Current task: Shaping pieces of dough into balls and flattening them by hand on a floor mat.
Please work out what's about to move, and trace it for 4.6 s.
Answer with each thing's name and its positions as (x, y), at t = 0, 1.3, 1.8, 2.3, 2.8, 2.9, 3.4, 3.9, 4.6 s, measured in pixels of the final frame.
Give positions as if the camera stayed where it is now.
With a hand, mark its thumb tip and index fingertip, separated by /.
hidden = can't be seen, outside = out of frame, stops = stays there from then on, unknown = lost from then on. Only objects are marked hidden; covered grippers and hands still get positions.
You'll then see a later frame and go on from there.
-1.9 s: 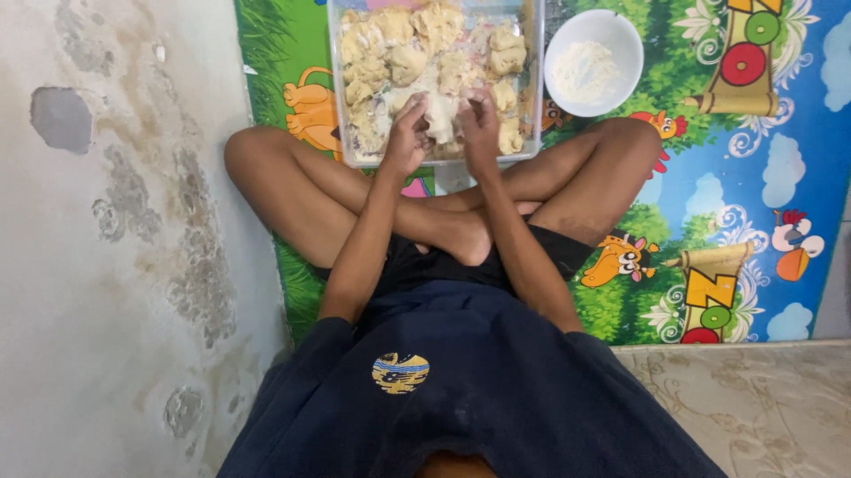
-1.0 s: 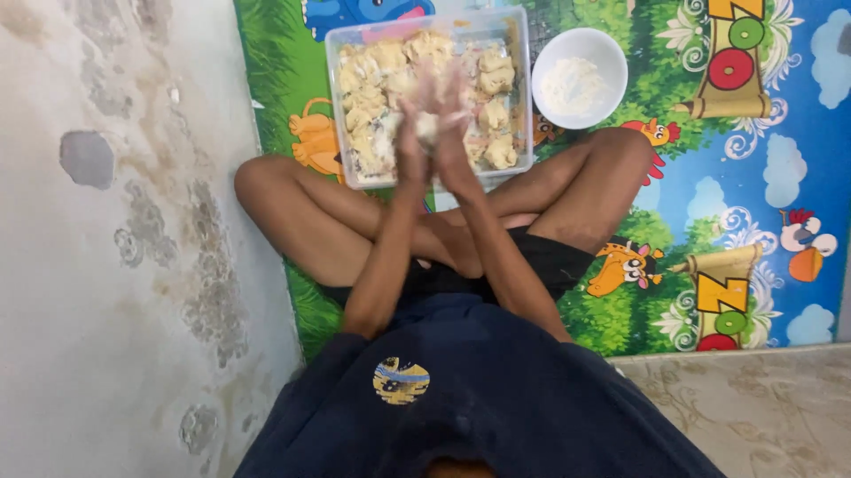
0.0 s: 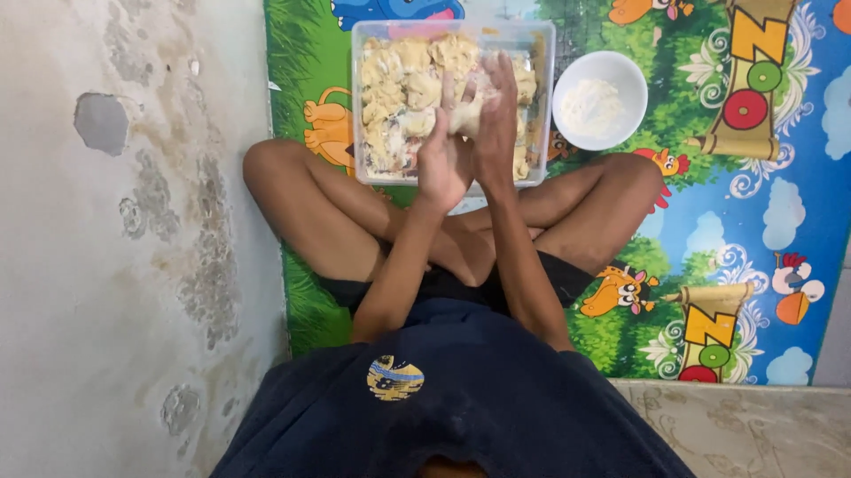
pale dough ball: (464, 118) (468, 137) (432, 135) (461, 123) (448, 129) (470, 123) (473, 131) (454, 144) (432, 164)
left hand: (441, 109)/(453, 73) (484, 130)/(499, 126) (405, 92)/(409, 112) (445, 126)/(453, 105) (421, 94)/(441, 110) (406, 105)/(473, 84) (407, 107)/(441, 79) (410, 138)/(449, 89) (399, 152)/(425, 151)
right hand: (490, 101)/(482, 65) (565, 82)/(603, 38) (454, 109)/(439, 80) (506, 64)/(565, 29) (526, 84)/(492, 43) (495, 112)/(457, 74) (508, 83)/(492, 117) (447, 125)/(466, 48) (433, 139)/(457, 66)

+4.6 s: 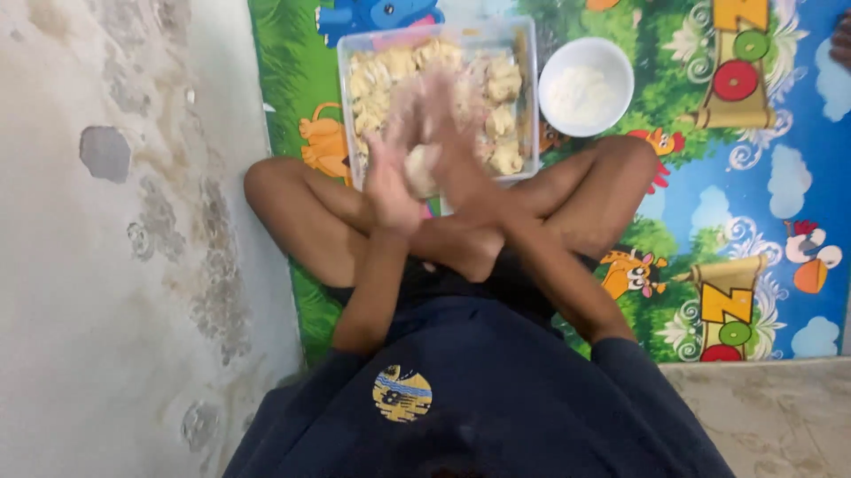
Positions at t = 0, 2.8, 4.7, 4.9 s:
pale dough ball: (422, 170) (437, 205) (468, 186) (465, 216)
left hand: (391, 161)/(416, 159) (459, 177)/(458, 111) (453, 197)/(441, 151) (475, 191)/(482, 176)
right hand: (417, 144)/(434, 74) (442, 189)/(443, 119) (464, 196)/(472, 112) (452, 217)/(451, 109)

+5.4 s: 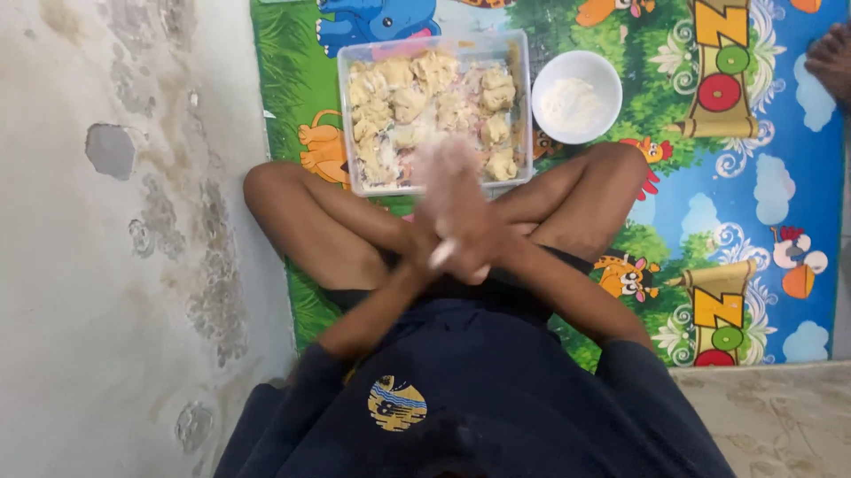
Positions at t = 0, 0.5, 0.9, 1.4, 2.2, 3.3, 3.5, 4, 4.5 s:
pale dough ball: (451, 196) (446, 177) (433, 162) (466, 141) (445, 168) (439, 171) (441, 175) (437, 185) (436, 181)
left hand: (438, 238)/(429, 176) (421, 154)/(453, 145) (415, 125)/(438, 125) (440, 145)/(460, 123) (427, 132)/(459, 133) (424, 136)/(459, 133) (432, 140)/(467, 136) (400, 116)/(470, 155) (411, 120)/(474, 130)
right hand: (445, 184)/(464, 111) (450, 170)/(468, 103) (458, 183)/(446, 138) (484, 133)/(468, 110) (443, 163)/(430, 155) (423, 197)/(427, 141) (443, 180)/(426, 164) (431, 217)/(425, 149) (447, 174)/(433, 144)

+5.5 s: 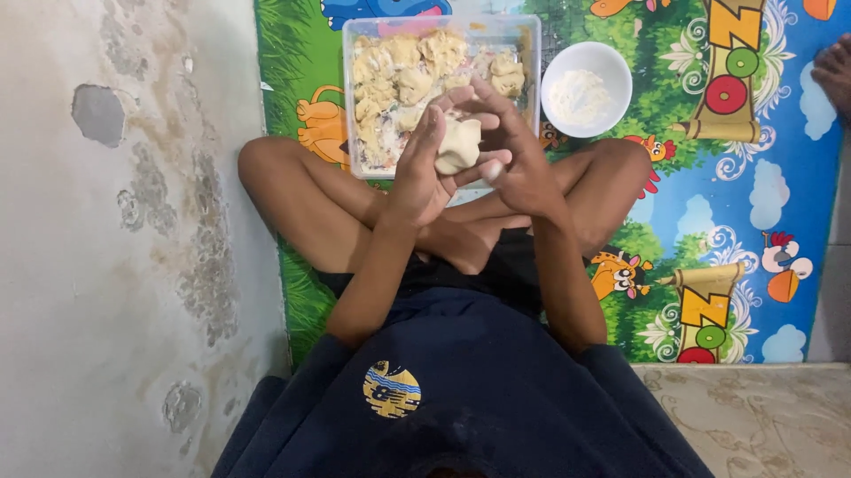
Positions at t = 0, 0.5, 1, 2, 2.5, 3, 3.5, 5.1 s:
pale dough ball: (456, 146) (450, 165) (449, 170) (452, 138) (453, 154) (463, 135) (462, 143) (484, 179)
left hand: (433, 118)/(468, 98) (449, 125)/(438, 143) (381, 151)/(431, 109) (448, 97)/(450, 118) (392, 105)/(476, 122) (433, 123)/(440, 139) (418, 120)/(442, 109) (475, 169)/(469, 123)
right hand: (478, 164)/(475, 90) (480, 139)/(462, 88) (448, 161)/(446, 168) (516, 129)/(526, 86) (437, 148)/(443, 107) (458, 105)/(463, 134) (465, 115)/(446, 130) (492, 139)/(516, 36)

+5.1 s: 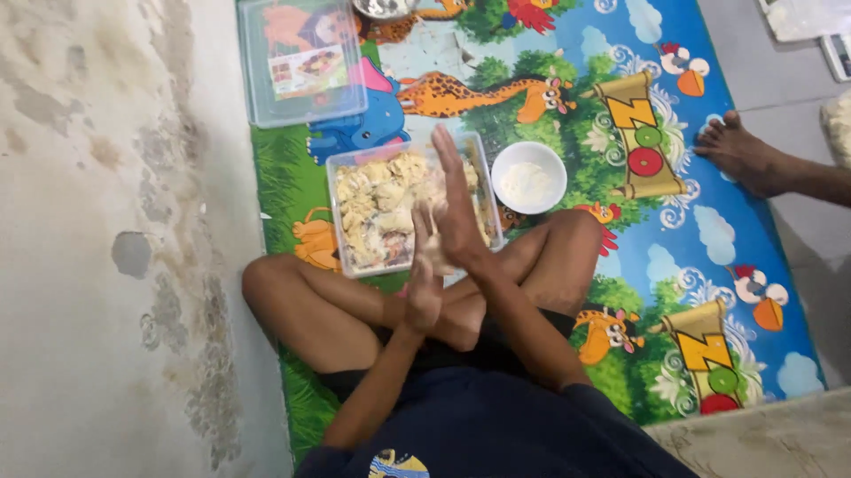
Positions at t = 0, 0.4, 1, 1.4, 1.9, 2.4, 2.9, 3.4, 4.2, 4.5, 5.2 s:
pale dough ball: (436, 252) (436, 251) (449, 256) (428, 261) (436, 268) (444, 276) (453, 284) hidden hidden hidden hidden
left hand: (431, 248)/(420, 213) (385, 246)/(405, 204) (442, 247)/(417, 217) (404, 247)/(417, 233) (396, 247)/(395, 224) (432, 274)/(414, 245) (461, 289)/(445, 249) (401, 258)/(407, 234) (379, 273)/(387, 273) (370, 280)/(398, 246) (384, 293)/(373, 252)
right hand: (426, 218)/(429, 147) (439, 226)/(437, 165) (452, 209)/(451, 165) (432, 234)/(421, 188) (435, 291)/(416, 231) (402, 279)/(399, 253) (460, 270)/(477, 200) (440, 320)/(423, 248) (413, 320)/(379, 292) (391, 352)/(369, 271) (391, 260)/(378, 207)

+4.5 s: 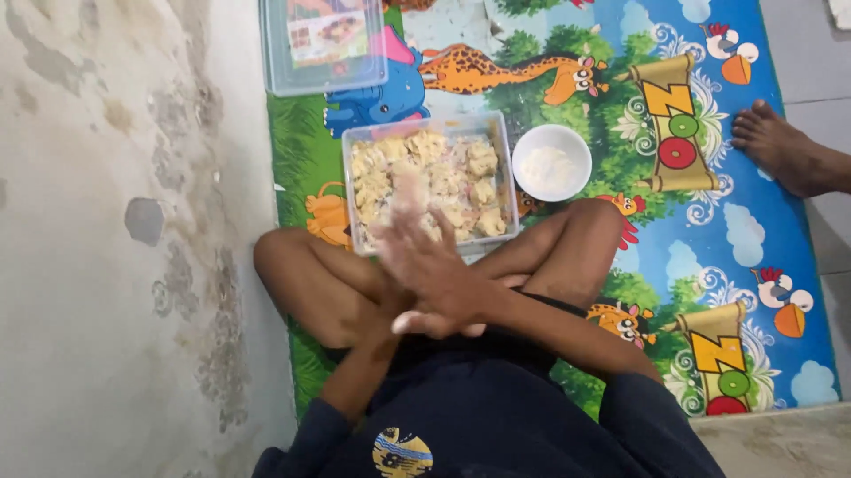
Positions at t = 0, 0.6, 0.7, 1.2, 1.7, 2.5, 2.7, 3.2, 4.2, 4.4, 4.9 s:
pale dough ball: hidden hidden hidden hidden hidden (414, 257) (416, 255) (412, 261) (403, 250) (397, 250) (418, 214)
left hand: (378, 257)/(408, 224) (392, 272)/(382, 229) (411, 226)/(420, 222) (387, 235)/(394, 229) (411, 248)/(412, 246) (409, 244)/(407, 248) (409, 246)/(410, 251) (411, 250)/(413, 249) (404, 254)/(410, 247) (391, 237)/(402, 232) (416, 226)/(414, 205)
right hand: (397, 332)/(378, 250) (401, 238)/(390, 183) (411, 220)/(404, 166) (429, 239)/(425, 226) (439, 240)/(438, 227) (430, 255)/(457, 236) (434, 253)/(456, 233) (439, 234)/(456, 207) (439, 250)/(451, 239) (452, 231)/(446, 221) (430, 223)/(427, 211)

